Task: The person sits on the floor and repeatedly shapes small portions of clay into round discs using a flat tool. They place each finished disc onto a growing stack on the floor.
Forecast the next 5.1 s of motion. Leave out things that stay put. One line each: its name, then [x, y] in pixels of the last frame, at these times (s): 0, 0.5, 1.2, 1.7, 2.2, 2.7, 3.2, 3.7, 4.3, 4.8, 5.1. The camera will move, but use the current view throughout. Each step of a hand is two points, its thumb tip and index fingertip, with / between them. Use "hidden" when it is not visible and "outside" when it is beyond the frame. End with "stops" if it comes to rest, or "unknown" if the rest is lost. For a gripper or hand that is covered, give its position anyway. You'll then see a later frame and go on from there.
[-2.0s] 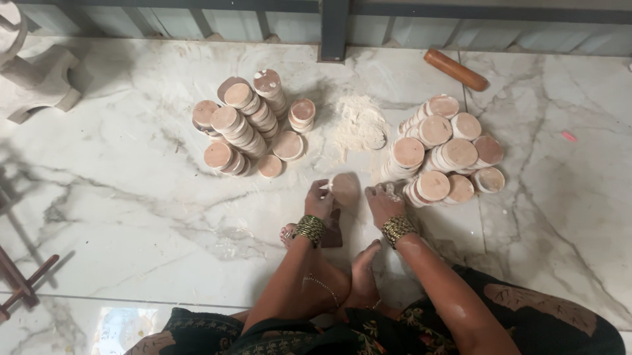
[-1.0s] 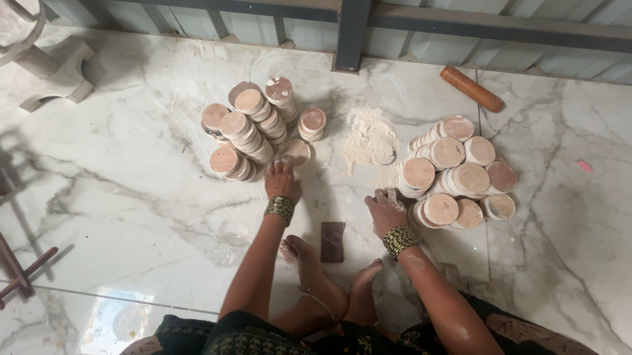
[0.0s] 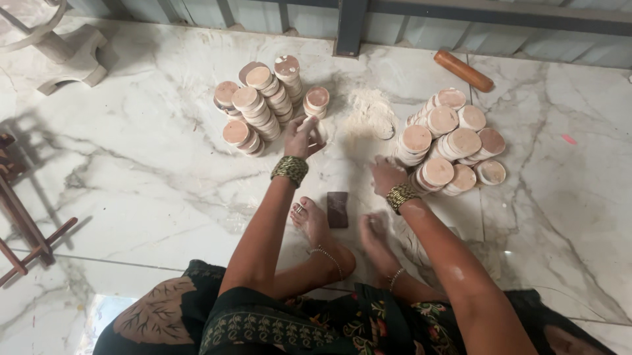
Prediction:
small round wooden disc: [308, 130] [356, 137] hidden hidden [320, 161] [324, 177] [334, 170] hidden hidden [409, 193] [409, 193]
left hand: [314, 116]/[309, 117] [360, 136]/[360, 142] [355, 119]/[359, 123] [388, 124]/[389, 127] [331, 162]/[333, 162] [331, 181]/[333, 182] [334, 175]/[338, 177] [331, 170]/[332, 165] [310, 174]/[318, 173] stops
right hand: [370, 180]/[364, 163] [359, 108]/[340, 114] [364, 118]/[360, 106] [395, 111]/[381, 112] [325, 138]/[320, 139] [330, 160]/[329, 151] [337, 166]/[334, 158] [392, 201]/[386, 169] [394, 209]/[397, 183] [319, 165]/[316, 145] [319, 169]/[315, 141]

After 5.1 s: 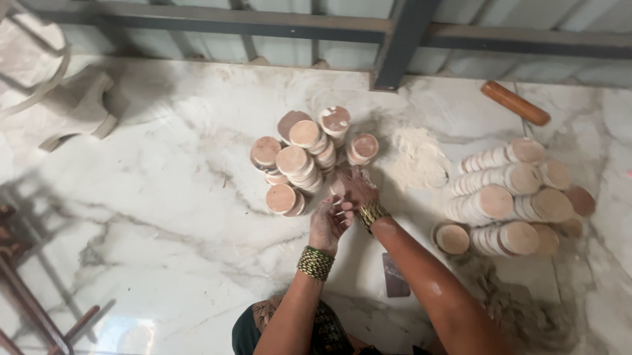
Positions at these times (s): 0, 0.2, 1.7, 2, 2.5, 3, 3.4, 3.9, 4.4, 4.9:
large round wooden disc: [343, 182] [347, 186] [362, 226] [348, 214] [350, 220] [371, 212] [371, 230] [365, 227] [367, 225] [419, 210]
left hand: [328, 200]/[337, 198] [330, 198]/[339, 196] [350, 211]/[348, 205] [343, 203]/[340, 199] [343, 203]/[340, 200] [360, 207]/[354, 195] [362, 210]/[363, 209] [353, 208]/[356, 206] [360, 215]/[360, 207] [339, 203]/[344, 198]
right hand: [340, 198]/[333, 167] [348, 202]/[340, 169] [351, 197]/[347, 188] [350, 212]/[354, 192] [352, 213]/[359, 194] [400, 176]/[371, 183] [360, 192]/[351, 190] [356, 200]/[356, 189] [368, 238]/[369, 207] [397, 218]/[404, 197]

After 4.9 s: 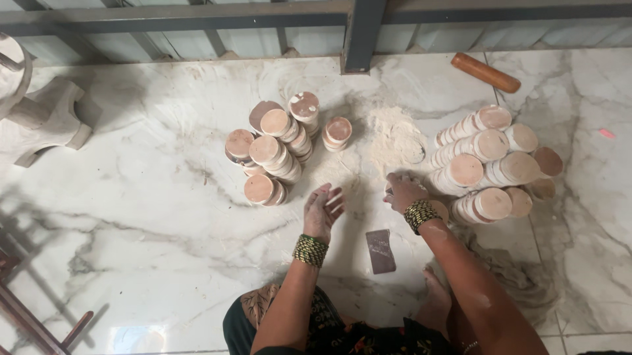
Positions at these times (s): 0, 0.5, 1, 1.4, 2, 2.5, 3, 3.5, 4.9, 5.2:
reddish-brown wooden disc: [339, 129] [337, 131] [341, 190] [339, 204] hidden hidden [344, 205] [400, 189] stops
small round wooden disc: hidden hidden [334, 134] [334, 134] [334, 134] [334, 134] [334, 134] [334, 134] [351, 217] [346, 210]
left hand: [325, 191]/[329, 186] [332, 193]/[338, 188] [331, 190]/[329, 188] [333, 196]/[336, 195] [324, 193]/[328, 193] [339, 197]/[347, 200] [324, 193]/[341, 192] [317, 187]/[329, 184] [332, 195]/[337, 197] [337, 201]/[343, 200]
right hand: [384, 200]/[389, 178] [337, 146]/[334, 119] [347, 202]/[339, 176] [337, 191]/[334, 172] [325, 209]/[324, 196] [343, 188]/[336, 184] [348, 220]/[344, 196] [398, 205]/[393, 179] [351, 231]/[346, 212] [339, 203]/[335, 196]

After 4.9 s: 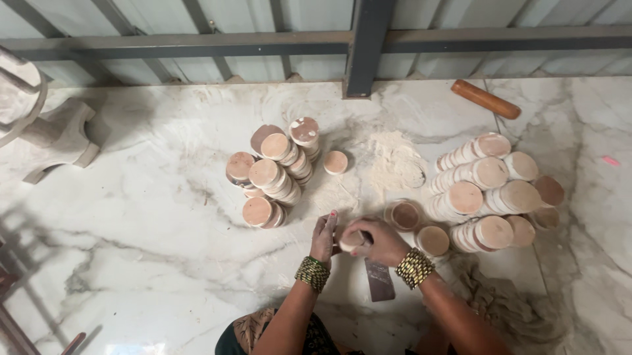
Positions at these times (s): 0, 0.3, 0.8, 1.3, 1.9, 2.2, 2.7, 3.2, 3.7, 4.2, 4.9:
small round wooden disc: [353, 240] [349, 232] hidden hidden hidden [356, 237] [352, 240] [348, 243] [396, 213] [404, 214] [404, 214]
left hand: [335, 215]/[339, 217] [340, 222]/[346, 221] [340, 225]/[347, 226] [340, 224]/[347, 225] [332, 224]/[342, 223] [346, 223]/[351, 223] [338, 222]/[345, 225] [330, 215]/[346, 217] [299, 204]/[312, 200] [306, 210]/[319, 208] [309, 209]/[320, 209]
right hand: [353, 253]/[348, 233] [341, 224]/[338, 217] [338, 209]/[328, 210] [337, 212]/[333, 205] [339, 233]/[338, 214] [356, 206]/[342, 204] [345, 221]/[339, 212] [346, 253]/[348, 231] [400, 224]/[397, 197] [336, 181]/[328, 147] [349, 202]/[336, 169]

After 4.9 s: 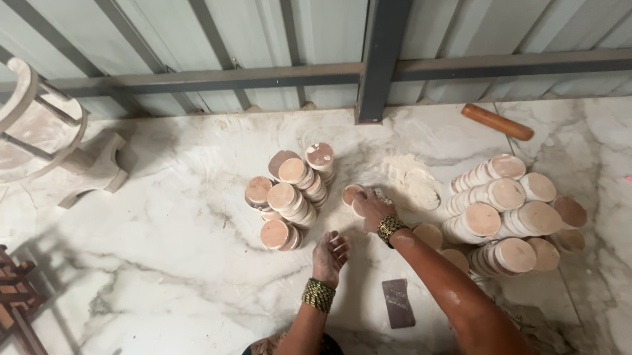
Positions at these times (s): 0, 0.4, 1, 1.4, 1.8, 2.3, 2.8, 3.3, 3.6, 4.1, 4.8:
small round wooden disc: [354, 195] [357, 195] [365, 239] [378, 251] [350, 249] [347, 252] [348, 249] [348, 247] [348, 251] [347, 260] [412, 234]
left hand: [326, 233]/[337, 232] [322, 232]/[331, 230] [318, 229]/[326, 227] [348, 237]/[344, 233] [339, 240]/[346, 235] [349, 243]/[354, 242] [346, 245]/[353, 244] [351, 244]/[348, 240] [336, 249]/[341, 248] [330, 244]/[345, 244] [348, 246]/[353, 244]
right hand: [366, 225]/[353, 192] [350, 211]/[352, 182] [370, 258]/[360, 227] [375, 268]/[370, 235] [355, 255]/[344, 233] [347, 229]/[346, 223] [348, 241]/[347, 226] [353, 229]/[348, 221] [341, 249]/[336, 241] [349, 279]/[344, 254] [409, 251]/[409, 219]

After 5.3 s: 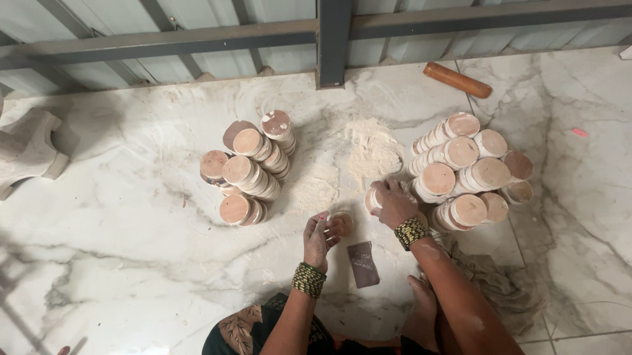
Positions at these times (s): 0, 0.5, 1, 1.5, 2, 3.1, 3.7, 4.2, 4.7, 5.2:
small round wooden disc: [378, 198] [386, 196] [393, 191] stops
small round wooden disc: [341, 224] [341, 224] [341, 224] [343, 222] [337, 209] hidden hidden hidden hidden [365, 221]
left hand: [323, 217]/[328, 215] [312, 216]/[316, 213] [313, 213]/[317, 210] [313, 212]/[316, 210] [319, 214]/[322, 214] [316, 218]/[325, 213] [323, 219]/[329, 218] [313, 218]/[318, 213] [308, 215]/[312, 216] [328, 211]/[334, 204]
right hand: [373, 213]/[374, 186] [361, 205]/[356, 199] [364, 199]/[359, 191] [347, 233]/[342, 204] [337, 221]/[341, 192] [310, 235]/[307, 225] [324, 213]/[317, 210] [303, 228]/[302, 223] [316, 230]/[313, 217] [362, 229]/[365, 207]

